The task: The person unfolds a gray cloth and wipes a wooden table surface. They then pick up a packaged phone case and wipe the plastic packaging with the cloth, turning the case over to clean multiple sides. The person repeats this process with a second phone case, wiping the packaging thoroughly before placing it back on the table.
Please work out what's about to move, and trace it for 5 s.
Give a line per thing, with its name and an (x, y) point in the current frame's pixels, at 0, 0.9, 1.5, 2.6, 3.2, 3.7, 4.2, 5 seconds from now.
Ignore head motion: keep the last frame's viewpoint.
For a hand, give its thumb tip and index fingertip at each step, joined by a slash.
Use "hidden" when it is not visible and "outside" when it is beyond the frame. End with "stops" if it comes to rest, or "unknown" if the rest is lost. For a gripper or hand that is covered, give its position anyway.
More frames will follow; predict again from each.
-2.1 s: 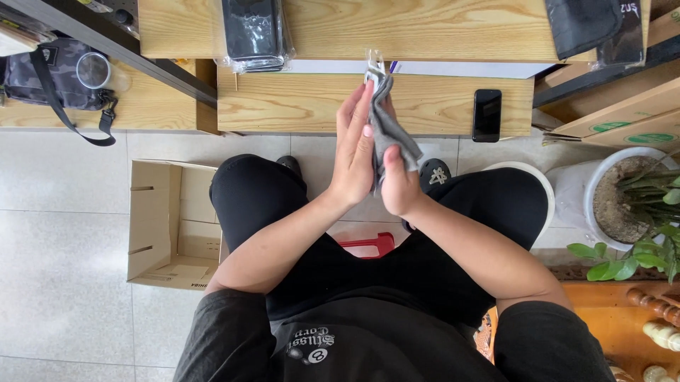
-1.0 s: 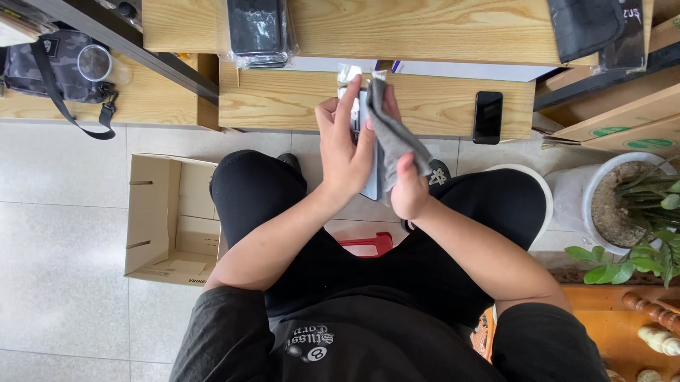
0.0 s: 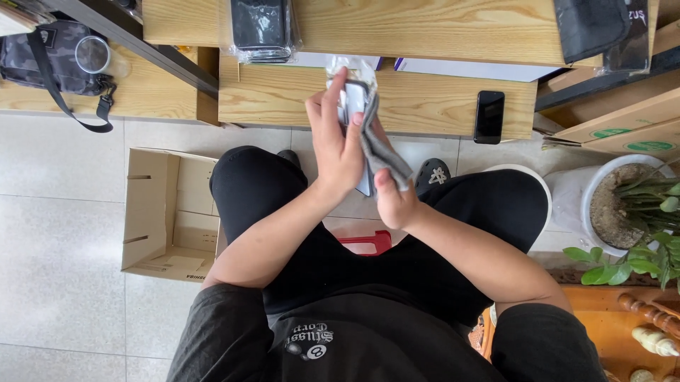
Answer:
gray cloth: (380, 146) (377, 127) (384, 142) (391, 128) (418, 127) (391, 130) (383, 135) (428, 105)
white and black phone case in clear plastic wrap: (359, 134) (366, 161) (365, 179) (376, 166) (374, 159) (371, 159) (365, 179) (375, 140)
left hand: (357, 116)/(341, 73) (374, 138)/(383, 127) (384, 152)/(399, 133) (379, 157)/(397, 139) (374, 152)/(390, 108) (381, 144)/(394, 99) (380, 151)/(395, 117) (372, 144)/(380, 79)
right hand: (376, 170)/(362, 123) (383, 166)/(365, 107) (374, 183)/(353, 135) (392, 167)/(370, 129) (428, 145)/(400, 112) (391, 166)/(383, 109) (369, 183)/(351, 133) (443, 106)/(432, 98)

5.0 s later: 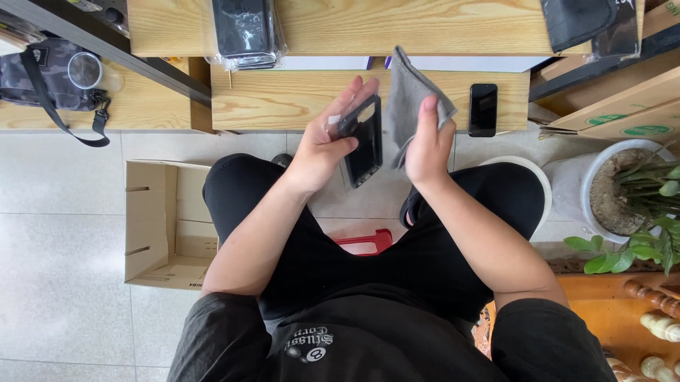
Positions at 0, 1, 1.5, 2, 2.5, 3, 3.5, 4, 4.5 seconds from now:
gray cloth: (412, 103) (368, 129) (388, 158) (381, 131) (354, 158) (409, 106) (400, 121) (388, 104) (367, 133)
white and black phone case in clear plastic wrap: (361, 140) (364, 139) (365, 139) (365, 126) (366, 114) (366, 146) (334, 124) (359, 151) (337, 123)
left hand: (359, 145)/(361, 80) (371, 147)/(367, 87) (365, 127)/(361, 78) (371, 136)/(365, 80) (376, 145)/(351, 77) (356, 117)/(343, 71) (296, 80)/(312, 55) (335, 102)/(361, 85) (317, 96)/(329, 57)
right hand: (426, 102)/(416, 95) (364, 155)/(355, 117) (408, 166)/(403, 141) (365, 165)/(358, 119) (356, 194)/(332, 155) (419, 133)/(409, 110) (402, 140)/(402, 140) (382, 133)/(385, 87) (363, 174)/(352, 127)

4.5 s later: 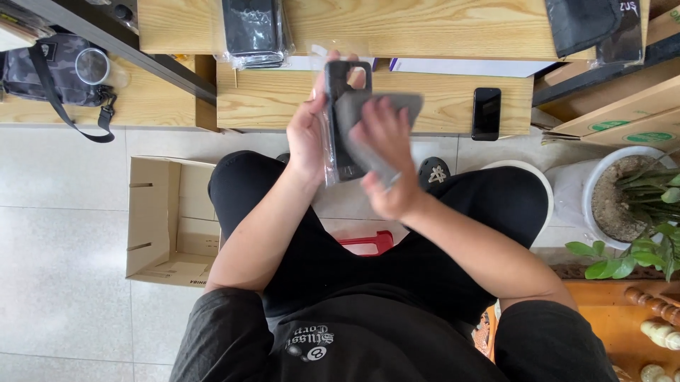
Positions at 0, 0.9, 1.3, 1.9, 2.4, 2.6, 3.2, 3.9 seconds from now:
gray cloth: (374, 132) (418, 87) (386, 168) (361, 176) (435, 100) (430, 94) (421, 139) (406, 188)
white and black phone case in clear plastic wrap: (344, 121) (386, 152) (341, 104) (331, 89) (430, 32) (419, 27) (384, 57) (151, 186)
left hand: (325, 94)/(338, 56) (391, 152)/(386, 97) (355, 112)/(334, 63) (335, 79)/(308, 53) (342, 103)/(339, 133) (350, 110)/(350, 134) (348, 116)/(342, 127) (168, 209)/(165, 203)
right hand: (369, 172)/(359, 125) (433, 89)/(430, 64) (398, 135)/(365, 139) (357, 160)/(344, 133) (474, 57)/(444, 52) (469, 52)/(436, 47) (452, 94)/(417, 86) (427, 147)/(394, 148)

